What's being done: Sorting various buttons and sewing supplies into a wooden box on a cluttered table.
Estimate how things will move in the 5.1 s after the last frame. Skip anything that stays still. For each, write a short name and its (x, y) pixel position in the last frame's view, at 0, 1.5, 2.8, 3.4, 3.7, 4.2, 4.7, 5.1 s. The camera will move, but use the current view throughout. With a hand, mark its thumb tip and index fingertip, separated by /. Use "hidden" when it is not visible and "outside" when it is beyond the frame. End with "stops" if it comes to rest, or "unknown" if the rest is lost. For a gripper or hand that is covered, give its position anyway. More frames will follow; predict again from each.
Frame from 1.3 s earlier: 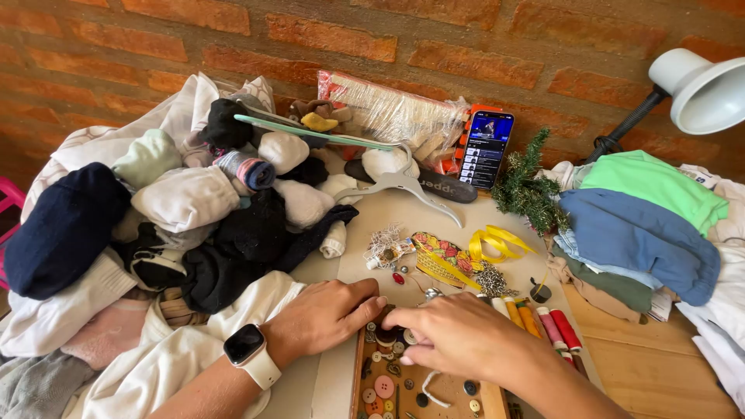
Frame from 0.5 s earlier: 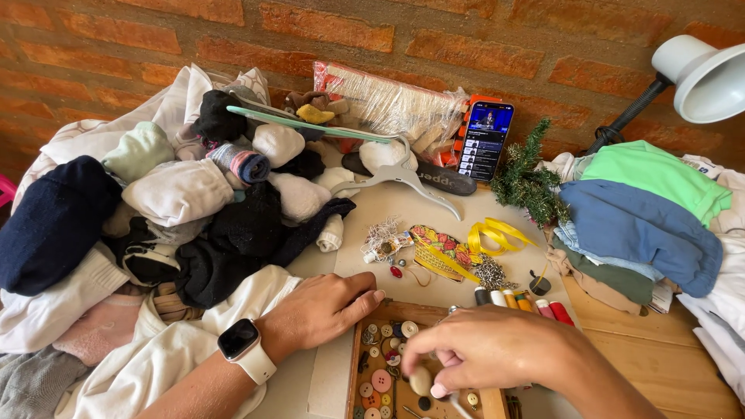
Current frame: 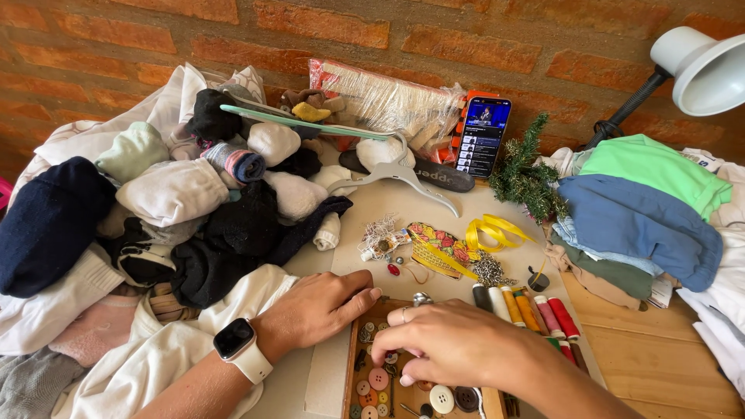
pink plastic tool: hidden hidden hidden hidden outside (613, 338) (619, 371) (619, 371)
right hand: (408, 376)/(384, 367) (424, 364)/(422, 359) outside outside outside/(381, 399) (586, 311)/(584, 308) (599, 320)/(596, 319) (568, 297)/(545, 271)

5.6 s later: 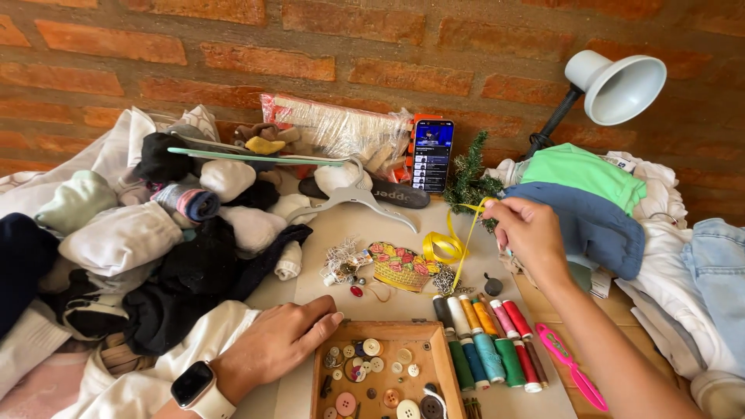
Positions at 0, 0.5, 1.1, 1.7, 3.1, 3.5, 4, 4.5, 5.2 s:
right hand: (487, 202)/(483, 220) (484, 198)/(473, 198) (417, 316)/(409, 306) (393, 406)/(400, 395) (358, 407)/(345, 355) outside/(344, 357) (390, 402)/(378, 374) (394, 399)/(392, 395) (381, 416)/(398, 403)

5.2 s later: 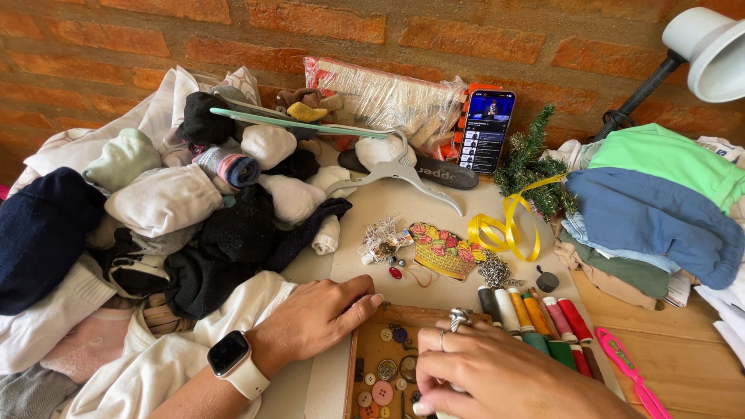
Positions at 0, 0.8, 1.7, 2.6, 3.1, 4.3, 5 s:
large dark brown button: (473, 409) (473, 409) (473, 409) (473, 409) (473, 409) (455, 390) (437, 415)
large pink button: (383, 393) (383, 393) (383, 393) (403, 408) hidden hidden hidden
right hand: (417, 404)/(435, 393) (443, 396)/(430, 392) (394, 403)/(382, 386) (407, 411)/(403, 409) (447, 361)/(432, 354) (466, 390)/(470, 380) (449, 414)/(432, 400)

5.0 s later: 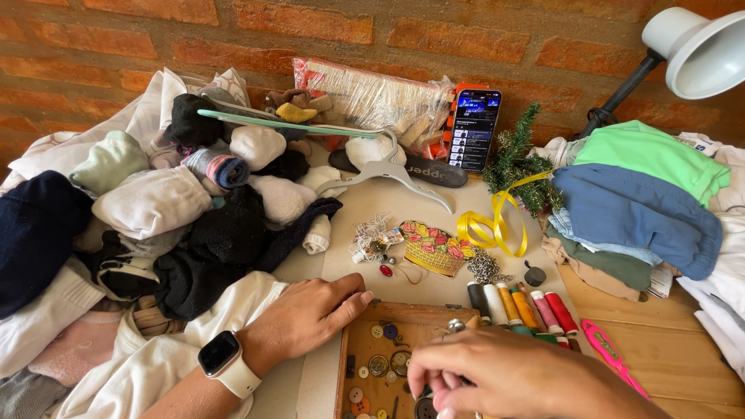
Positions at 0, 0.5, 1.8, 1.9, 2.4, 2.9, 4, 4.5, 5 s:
metal key ring: (400, 362) (400, 362) (400, 362) (400, 362) (400, 362) (400, 362) (414, 364) (414, 267) hidden
left hand: (368, 299)/(350, 306) (369, 298)/(351, 305) (370, 297)/(360, 298) (371, 297)/(357, 301) (371, 298)/(358, 301) (370, 298)/(365, 295) (371, 297)/(353, 305) stops
right hand: (439, 407)/(422, 394) (433, 414)/(430, 403) (409, 261)/(393, 241) (409, 288)/(400, 278) (424, 306)/(421, 308) (370, 273)/(380, 258) (412, 382)/(417, 362) (414, 265)/(422, 264) (413, 239)/(411, 227)

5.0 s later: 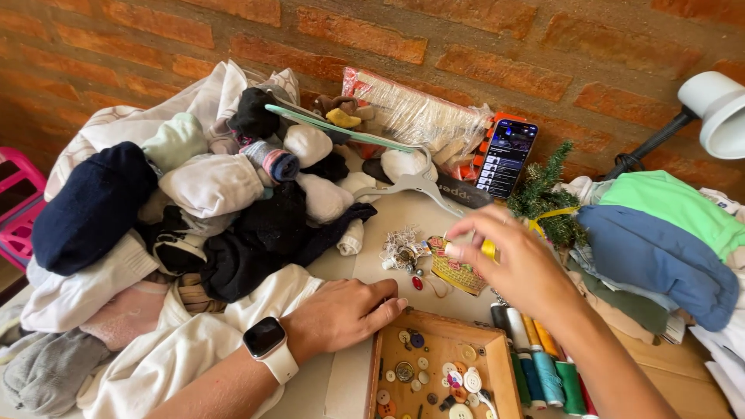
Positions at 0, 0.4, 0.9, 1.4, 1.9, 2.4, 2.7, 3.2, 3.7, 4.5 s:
small metal ring: hidden hidden hidden hidden hidden (411, 393) (415, 392) (429, 352) (443, 315) (469, 290)
right hand: (452, 254)/(449, 242) (409, 376)/(404, 350) (411, 397)/(416, 371) (411, 393)/(416, 378) (414, 401)/(413, 376) (420, 406)/(412, 378) (420, 412)/(420, 379) (432, 334)/(434, 336) (440, 304)/(440, 296) (466, 282)/(464, 266)

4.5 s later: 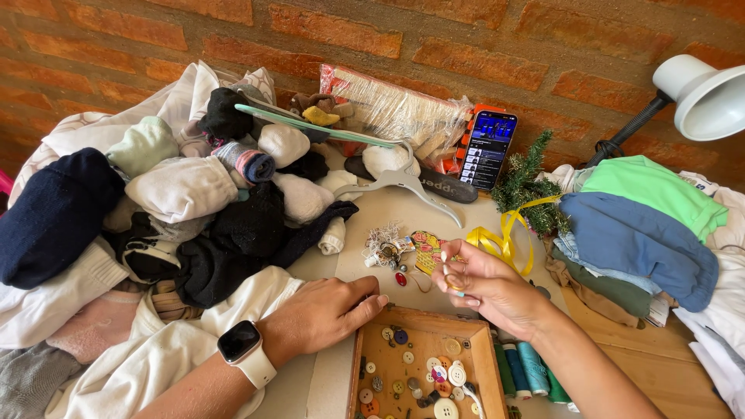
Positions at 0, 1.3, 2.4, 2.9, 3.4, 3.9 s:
right hand: (447, 275)/(445, 259) (421, 281)/(403, 286) (427, 320)/(403, 317) (399, 333)/(403, 335) (427, 300)/(428, 300) (404, 259)/(406, 260)

